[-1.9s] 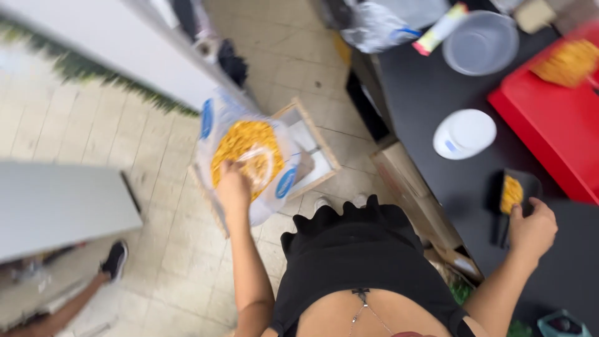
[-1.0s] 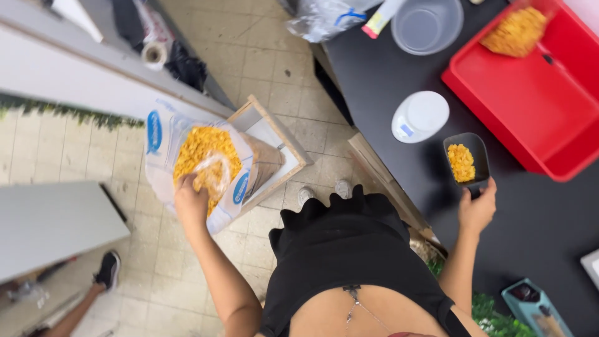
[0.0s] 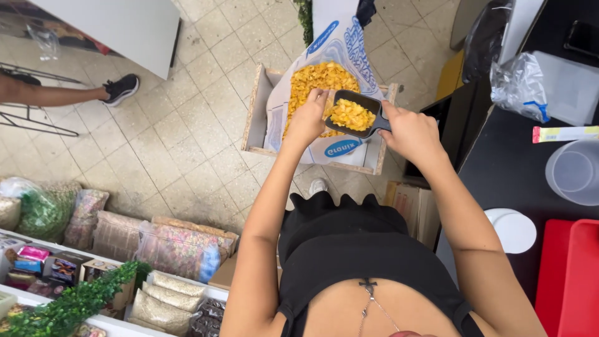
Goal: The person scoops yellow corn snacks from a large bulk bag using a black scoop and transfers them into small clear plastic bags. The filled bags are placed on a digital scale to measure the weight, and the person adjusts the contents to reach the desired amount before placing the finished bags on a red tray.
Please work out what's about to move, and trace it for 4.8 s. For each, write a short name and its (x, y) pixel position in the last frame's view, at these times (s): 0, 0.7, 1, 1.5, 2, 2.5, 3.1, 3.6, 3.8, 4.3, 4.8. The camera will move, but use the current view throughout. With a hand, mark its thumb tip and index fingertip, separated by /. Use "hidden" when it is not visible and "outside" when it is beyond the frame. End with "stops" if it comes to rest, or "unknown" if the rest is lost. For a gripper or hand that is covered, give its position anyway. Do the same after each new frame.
black scoop: (356, 114) (345, 72) (328, 58) (343, 109) (327, 118) (312, 134) (331, 128) (331, 118) (329, 114) (320, 115) (349, 116)
small clear plastic bag: (327, 109) (317, 119) (311, 121) (300, 113) (306, 108) (305, 103) (307, 109) (307, 103) (305, 104) (302, 107) (292, 111)
left hand: (315, 121)/(327, 93) (298, 133)/(307, 113) (297, 139)/(300, 122) (290, 131)/(285, 104) (292, 123)/(291, 93) (291, 118)/(294, 91) (296, 123)/(298, 107) (297, 129)/(302, 100) (299, 134)/(304, 98) (299, 135)/(305, 99) (277, 120)/(276, 98)
right hand: (384, 134)/(384, 104) (363, 97)/(364, 63) (340, 74)/(329, 59) (351, 107)/(343, 95) (326, 122)/(327, 112) (309, 128)/(314, 123) (349, 122)/(344, 112) (353, 112)/(347, 103) (345, 109)/(345, 101) (337, 122)/(330, 101) (369, 121)/(364, 100)

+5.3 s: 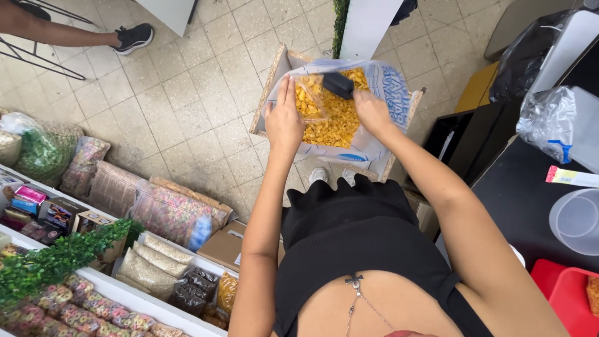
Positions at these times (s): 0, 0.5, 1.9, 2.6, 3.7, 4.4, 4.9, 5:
black scoop: (339, 85) (330, 129) (347, 128) (339, 116) (336, 97) (347, 120) stops
small clear plastic bag: (310, 98) (311, 96) (318, 97) (314, 109) (305, 103) (320, 112) (338, 120) (354, 124)
left hand: (291, 116)/(291, 81) (295, 115)/(298, 78) (302, 119)/(310, 78) (299, 133)/(324, 97) (294, 112)/(294, 82) (305, 120)/(321, 92) (316, 115)/(326, 126) (328, 123)/(340, 136)
right hand: (358, 102)/(355, 93) (341, 132)/(348, 139) (370, 144)/(375, 136) (351, 131)/(362, 125) (352, 118)/(353, 116) (331, 110)/(331, 94) (374, 118)/(361, 108) (388, 132)/(375, 118)

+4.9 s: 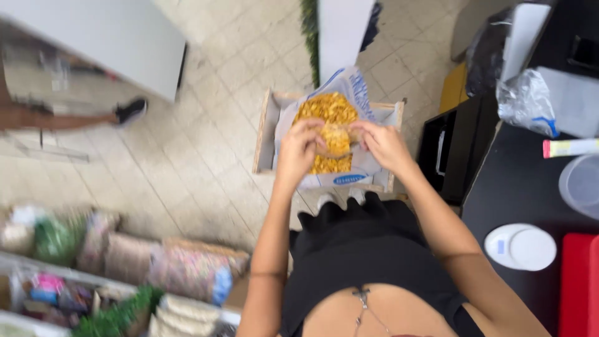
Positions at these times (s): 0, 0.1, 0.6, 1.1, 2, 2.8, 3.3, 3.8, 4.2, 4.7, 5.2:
small clear plastic bag: (334, 139) (349, 139) (516, 188) outside outside (591, 264) (588, 259) (591, 264) (574, 261) outside outside
left hand: (313, 138)/(324, 146) (326, 143)/(339, 151) (482, 169)/(487, 184) outside outside (552, 253)/outside (545, 248)/outside (527, 197)/(565, 166) (517, 193)/(536, 181) (548, 144)/(563, 139) (586, 117)/(592, 113)
right hand: (366, 129)/(352, 124) (382, 139)/(367, 130) (535, 209)/(528, 197) outside outside (560, 267)/outside (547, 262)/outside (568, 303)/outside (569, 275)/(588, 273) outside outside

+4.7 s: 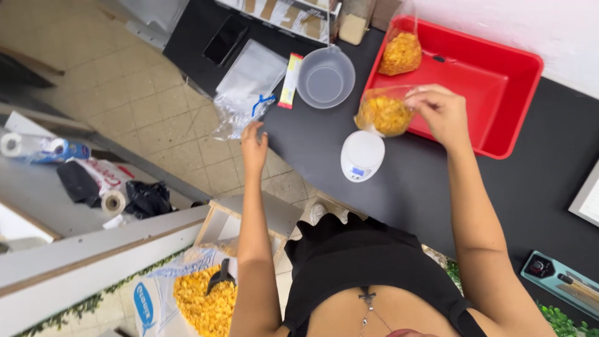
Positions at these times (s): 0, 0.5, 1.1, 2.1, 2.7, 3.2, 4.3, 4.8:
small clear plastic bag: (385, 111) (401, 77) (397, 83) (397, 83) (397, 83) (397, 83) (397, 83) hidden
small clear plastic bag: hidden hidden (254, 79) (250, 68) (294, 173) (257, 209) outside outside
left hand: (265, 132)/(263, 121) (258, 88)/(256, 83) (276, 91)/(267, 89) (254, 62)/(262, 57) (258, 182)/(255, 165) (238, 243)/(239, 242) outside outside
right hand: (406, 103)/(407, 103) (418, 70)/(417, 68) (427, 90)/(437, 73) (387, 103)/(382, 96) (314, 144)/(307, 145) (288, 187)/(284, 191) (166, 302)/(168, 302) (155, 327)/(156, 328)

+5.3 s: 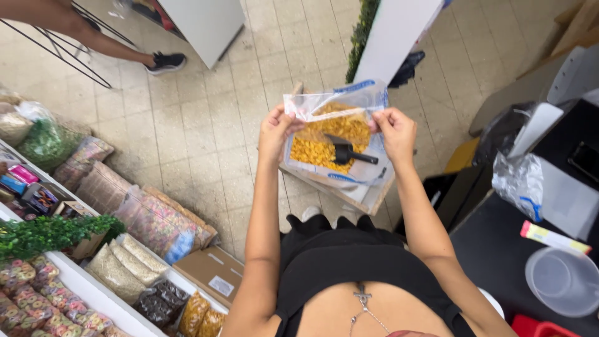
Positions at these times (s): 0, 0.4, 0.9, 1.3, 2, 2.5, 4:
small clear plastic bag: (329, 112) (347, 122) (341, 125) (342, 140) (343, 129) (334, 130) (331, 138)
left hand: (295, 114)/(295, 103) (307, 118)/(319, 113) (322, 116)/(324, 115) (338, 119)/(337, 128) (338, 131)/(329, 137) (325, 129)/(318, 128) (310, 130)/(310, 131)
right hand: (376, 113)/(373, 119) (391, 104)/(380, 117) (377, 111)/(370, 125) (359, 121)/(361, 108) (355, 128)/(354, 124) (346, 138)/(355, 136) (340, 143)/(342, 136)

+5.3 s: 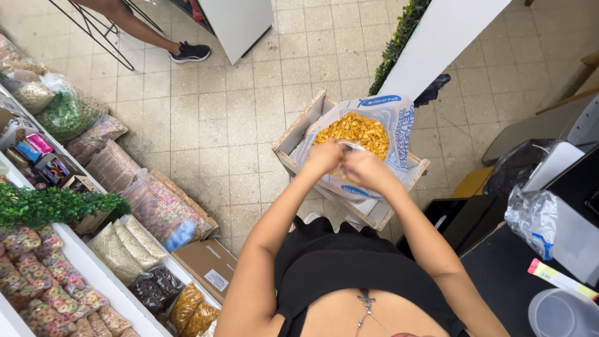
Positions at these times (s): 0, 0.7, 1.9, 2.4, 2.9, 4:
black scoop: hidden (365, 139) (337, 173) (354, 167) (367, 155) (360, 124)
small clear plastic bag: (348, 150) (335, 146) (350, 132) (344, 136) (345, 138) (336, 136)
left hand: (335, 154)/(340, 154) (321, 142)/(322, 140) (334, 135)/(340, 119) (331, 138)/(340, 120) (335, 149)/(348, 133) (320, 144)/(325, 118)
right hand: (345, 173)/(345, 169) (375, 149)/(383, 138) (337, 167)/(343, 175) (373, 172)/(383, 179) (383, 160)/(393, 169) (369, 137)/(374, 123)

